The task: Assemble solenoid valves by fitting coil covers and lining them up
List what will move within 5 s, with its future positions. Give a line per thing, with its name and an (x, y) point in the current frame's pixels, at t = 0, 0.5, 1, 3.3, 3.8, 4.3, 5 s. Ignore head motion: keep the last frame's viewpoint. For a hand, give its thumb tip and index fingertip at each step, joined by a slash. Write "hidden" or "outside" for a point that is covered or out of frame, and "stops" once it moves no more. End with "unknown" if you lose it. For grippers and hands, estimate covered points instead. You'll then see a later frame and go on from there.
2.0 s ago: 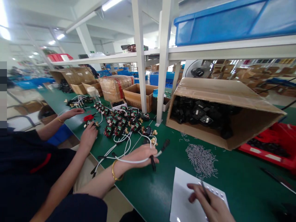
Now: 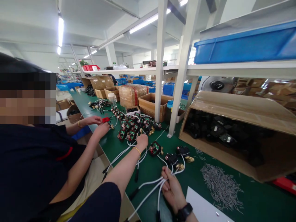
solenoid valve with white cable: (183, 152) (184, 153) (181, 152) (174, 170) (175, 171) (176, 173) (182, 167)
solenoid valve with white cable: (172, 160) (172, 161) (166, 152) (157, 166) (157, 166) (162, 175) (165, 173)
bunch of wired solenoid valves: (130, 128) (130, 133) (134, 142) (146, 143) (149, 144) (154, 147) (157, 147)
left hand: (149, 140)/(147, 137) (143, 147)/(141, 144) (137, 169)/(141, 168) (143, 123)/(147, 123) (148, 125)/(151, 123) (152, 127)/(153, 125) (159, 196)/(166, 181)
right hand: (167, 167)/(164, 170) (164, 167)/(163, 169) (152, 159)/(151, 161) (178, 187)/(179, 167) unknown

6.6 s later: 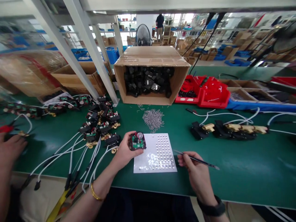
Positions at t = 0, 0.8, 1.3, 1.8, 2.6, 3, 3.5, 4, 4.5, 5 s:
metal tweezers: (198, 160) (172, 142) (172, 143) (172, 143) (166, 146) (167, 146) (166, 145) (167, 145) (168, 144) (134, 100)
solenoid valve with white cable: (137, 142) (153, 159) (149, 152) (145, 145) stops
left hand: (144, 150)/(138, 135) (156, 172)/(156, 142) unknown
right hand: (182, 154)/(182, 154) (163, 138)/(163, 143) unknown

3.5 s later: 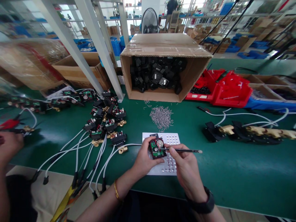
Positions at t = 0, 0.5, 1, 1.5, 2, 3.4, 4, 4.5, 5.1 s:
metal tweezers: (182, 150) (182, 150) (183, 149) (142, 96) (179, 109) (189, 143) (188, 145) (186, 146) (183, 148)
solenoid valve with white cable: (157, 147) (158, 147) (158, 147) (158, 147) (158, 147) (167, 157) (169, 155) (168, 152) (168, 147)
black plastic coil cover: hidden hidden hidden hidden (175, 117) (181, 152) (181, 154) (173, 152) (168, 148)
right hand: (170, 148)/(171, 148) (170, 148)/(171, 148) (168, 149)/(169, 149) (144, 97)/(144, 94) (173, 110)/(176, 116) (186, 148)/(179, 143) (185, 149)/(174, 143) (176, 151)/(173, 140) (169, 154)/(168, 145)

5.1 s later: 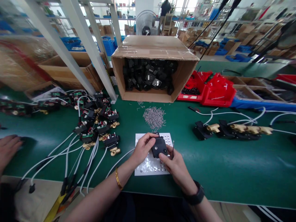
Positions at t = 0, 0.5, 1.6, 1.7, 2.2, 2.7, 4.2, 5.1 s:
metal tweezers: (173, 147) (184, 152) (168, 124) (177, 130) (179, 148) hidden (166, 116) (185, 162)
solenoid valve with white cable: (159, 147) (168, 145) (158, 147) (158, 147) (159, 146) (160, 147) (161, 150) (161, 150)
black plastic coil cover: (160, 147) (168, 149) (157, 150) (157, 150) (158, 150) (159, 151) (160, 155) (160, 155)
left hand: (156, 138)/(158, 137) (136, 137)/(140, 136) (152, 130)/(153, 130) (152, 129)/(152, 130) (148, 132)/(145, 133) (150, 132)/(147, 136) (147, 132)/(151, 129) (150, 157)/(149, 158)
right hand: (160, 153)/(159, 145) (173, 154)/(171, 141) (169, 128)/(168, 129) (172, 133)/(171, 134) (171, 147)/(168, 146) (162, 157)/(166, 142) (167, 121)/(167, 122) (174, 158)/(174, 158)

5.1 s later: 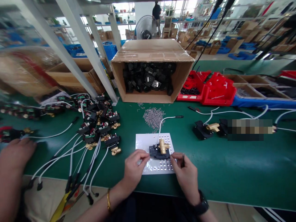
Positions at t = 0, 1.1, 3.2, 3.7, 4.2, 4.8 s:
metal tweezers: (183, 161) (172, 160) (291, 142) hidden hidden (196, 170)
solenoid valve with white cable: (160, 150) (160, 150) (213, 129) (205, 128) stops
solenoid valve with white cable: (112, 143) (112, 143) (112, 143) (112, 143) (114, 139) (131, 143)
black plastic coil cover: (160, 155) (159, 155) (212, 133) (205, 132) stops
left hand: (148, 156)/(148, 158) (147, 148)/(143, 149) (210, 138)/(213, 118) (171, 156)/(176, 151) (121, 139)/(108, 137) (135, 145)/(127, 135)
right hand: (172, 158)/(172, 158) (168, 161)/(170, 140) (267, 137)/(267, 136) unknown

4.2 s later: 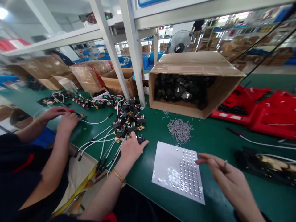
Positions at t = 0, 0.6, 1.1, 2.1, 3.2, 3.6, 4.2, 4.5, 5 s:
metal tweezers: hidden (233, 210) (211, 176) (206, 171) (206, 171) (208, 173) (195, 166) stops
solenoid valve with white cable: (138, 139) (153, 148) (168, 163) (167, 156) (167, 155) (167, 156) stops
left hand: (145, 141)/(135, 135) (157, 151)/(151, 139) (171, 178)/(169, 152) (171, 169)/(166, 147) (171, 167)/(167, 147) (171, 170)/(167, 147) (174, 174)/(167, 148) stops

